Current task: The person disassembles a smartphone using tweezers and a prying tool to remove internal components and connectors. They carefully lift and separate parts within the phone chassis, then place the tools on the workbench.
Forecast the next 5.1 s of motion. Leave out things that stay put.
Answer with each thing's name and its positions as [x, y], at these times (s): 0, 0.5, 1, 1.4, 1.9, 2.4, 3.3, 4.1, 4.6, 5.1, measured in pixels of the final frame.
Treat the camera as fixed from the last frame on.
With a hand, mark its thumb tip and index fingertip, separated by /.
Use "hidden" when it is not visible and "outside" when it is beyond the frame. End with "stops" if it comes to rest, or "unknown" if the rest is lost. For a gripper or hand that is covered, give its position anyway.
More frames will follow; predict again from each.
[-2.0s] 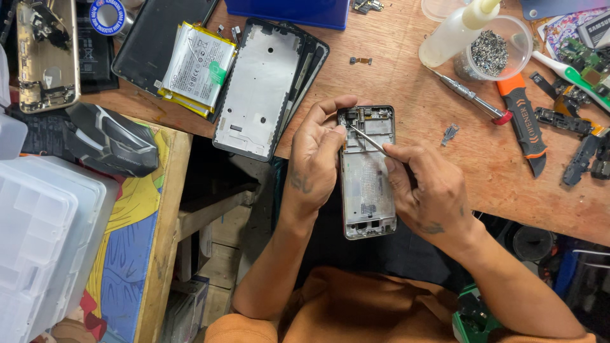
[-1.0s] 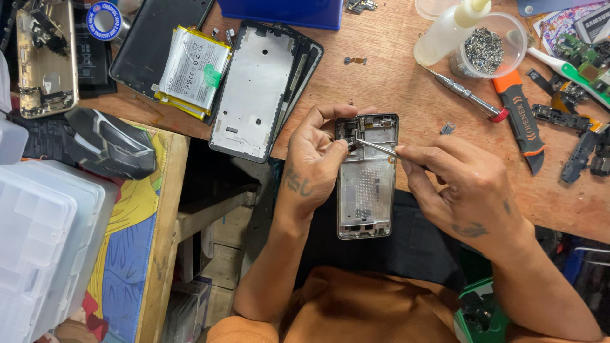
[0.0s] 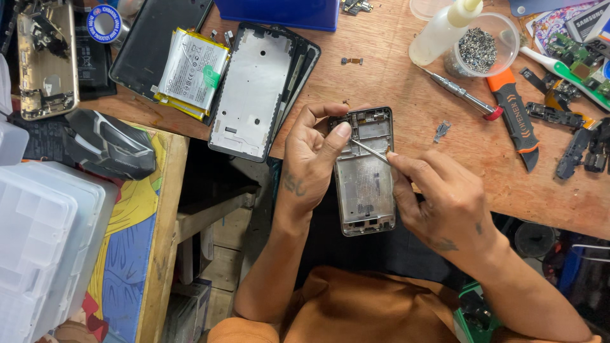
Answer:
metal tweezers: [385, 158] [382, 160] [381, 150] [380, 149] [377, 150] [385, 157] [378, 160] [378, 159] [372, 153] [368, 151]
right hand: [398, 176]/[394, 158] [392, 176]/[383, 150] [395, 172]/[385, 144] [397, 176]/[383, 144] [395, 175]/[381, 145] [400, 171]/[389, 148] [389, 189]/[379, 156] [393, 176]/[382, 151] [386, 173]/[374, 146] [384, 173]/[370, 144]

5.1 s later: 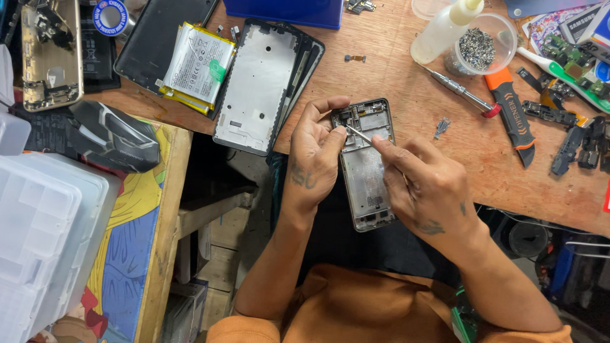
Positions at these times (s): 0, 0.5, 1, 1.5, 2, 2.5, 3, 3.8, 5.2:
open smartphone chassis: [366, 165] [365, 163] [370, 162] [368, 160] [394, 129] [370, 106] [375, 95] [369, 93] [354, 94]
metal tweezers: [374, 143] [362, 132] [444, 130] [455, 129] stops
orange and black prying knife: [511, 111] [511, 111] [511, 111] [504, 110] [600, 166] [454, 197] [448, 173] [432, 162] [455, 180]
left hand: [344, 127]/[347, 99] [341, 126]/[344, 100] [341, 122]/[342, 100] [346, 124]/[352, 90] [347, 161]/[346, 104] [334, 151]/[321, 107] [341, 152]/[331, 119] [342, 150]/[328, 118] [341, 152]/[327, 129]
right hand: [387, 166]/[375, 137] [378, 163]/[364, 127] [447, 138]/[452, 129] [494, 136]/[520, 116] [554, 159]/[561, 156] [409, 189]/[419, 173] [400, 174]/[409, 160] [385, 166]/[396, 153] [412, 173]/[429, 157]

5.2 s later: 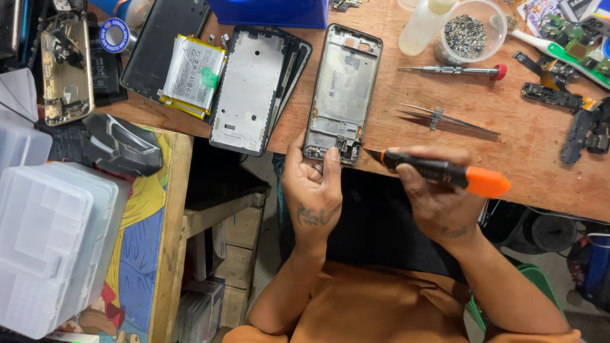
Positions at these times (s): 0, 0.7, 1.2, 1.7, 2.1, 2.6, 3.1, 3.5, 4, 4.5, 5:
open smartphone chassis: [343, 94] [324, 98] [321, 99] [319, 100] [318, 98] [323, 98] [325, 96] [319, 98] [319, 95] [320, 92] [326, 90]
orange and black prying knife: [438, 171] [424, 156] [421, 160] [420, 153] [422, 132] [438, 141] [433, 157] [424, 151] [430, 120] [431, 115] [433, 113]
left hand: [334, 151]/[320, 129] [337, 157]/[318, 147] [337, 157]/[318, 148] [342, 159]/[321, 152] [334, 157]/[316, 144] [338, 157]/[318, 140] [348, 159]/[327, 152] [344, 155]/[329, 155] [342, 151]/[326, 142] [340, 149]/[325, 137] [341, 148]/[325, 136]
right hand: [404, 168]/[421, 151] [389, 155]/[404, 142] [386, 156]/[403, 144] [382, 153]/[398, 142] [393, 140]/[398, 125] [402, 144]/[409, 129] [382, 158]/[411, 136] [369, 147]/[404, 141] [377, 140]/[382, 138] [380, 137]/[386, 130] [388, 139]/[395, 121]

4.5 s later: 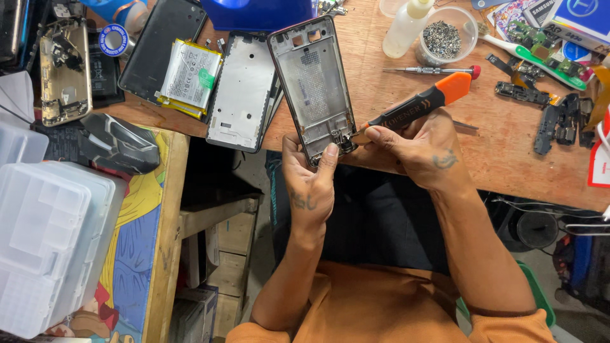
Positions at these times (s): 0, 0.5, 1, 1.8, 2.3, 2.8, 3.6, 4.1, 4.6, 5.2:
open smartphone chassis: [314, 91] [319, 88] [320, 90] [332, 95] [334, 99] [328, 94] [333, 94] [338, 93] stops
metal tweezers: [461, 125] [461, 125] [461, 125] [461, 125] [426, 117] [387, 141] [378, 140] stops
orange and black prying knife: [416, 107] [418, 106] [442, 105] [459, 91] [453, 90] stops
left hand: [333, 144]/[319, 133] [335, 143]/[319, 132] [333, 141]/[316, 123] [334, 148]/[315, 115] [326, 154]/[312, 118] [337, 144]/[310, 114] [340, 145]/[314, 111] [338, 144]/[326, 118] [339, 144]/[334, 116] [341, 143]/[337, 122]
right hand: [370, 132]/[376, 126] [377, 133]/[384, 118] [392, 123]/[404, 119] [469, 114]/[491, 98] [430, 123]/[434, 118] [422, 159]/[394, 133] [408, 164]/[383, 136] [409, 152]/[383, 136] stops

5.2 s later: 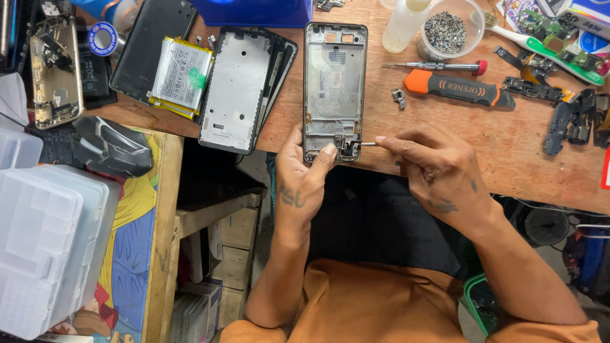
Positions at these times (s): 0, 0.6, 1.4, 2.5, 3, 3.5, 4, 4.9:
open smartphone chassis: [335, 92] [327, 93] [339, 94] [333, 92] [336, 95] [337, 97] [338, 96] [364, 98]
metal tweezers: [377, 144] [431, 111] [438, 111] stops
left hand: [334, 145]/[330, 122] [335, 142]/[328, 118] [331, 144]/[327, 123] [325, 143]/[324, 127] [328, 145]/[327, 125] [324, 148]/[327, 126] [321, 146]/[322, 125] [333, 153]/[332, 130]
right hand: [409, 157]/[381, 137] [426, 123]/[434, 111] [347, 173]/[354, 156] [344, 171]/[352, 160] [346, 170]/[353, 152] [347, 172]/[355, 152] [349, 170]/[352, 154] [371, 151]/[393, 129]

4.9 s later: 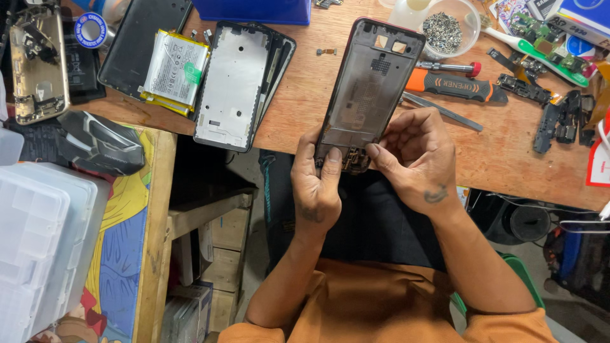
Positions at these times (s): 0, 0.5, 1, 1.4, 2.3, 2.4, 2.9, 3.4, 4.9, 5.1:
open smartphone chassis: [368, 95] [373, 93] [375, 93] [414, 107] [362, 151] [362, 152] [372, 162] [364, 166] stops
left hand: [335, 151]/[334, 128] [352, 153]/[339, 126] [358, 156]/[340, 125] [339, 129]/[317, 97] [322, 102]/[319, 94] [322, 101]/[319, 97] [336, 108]/[333, 107] [339, 111]/[335, 108] [341, 116]/[336, 113] [339, 118]/[334, 117]
right hand: [372, 149]/[395, 128] [379, 148]/[403, 119] [380, 145]/[396, 115] [375, 153]/[380, 133] [392, 173]/[404, 123] [391, 173]/[402, 123] [384, 128]/[394, 114] [358, 131]/[366, 118] [355, 131]/[365, 123] [356, 131]/[362, 122]

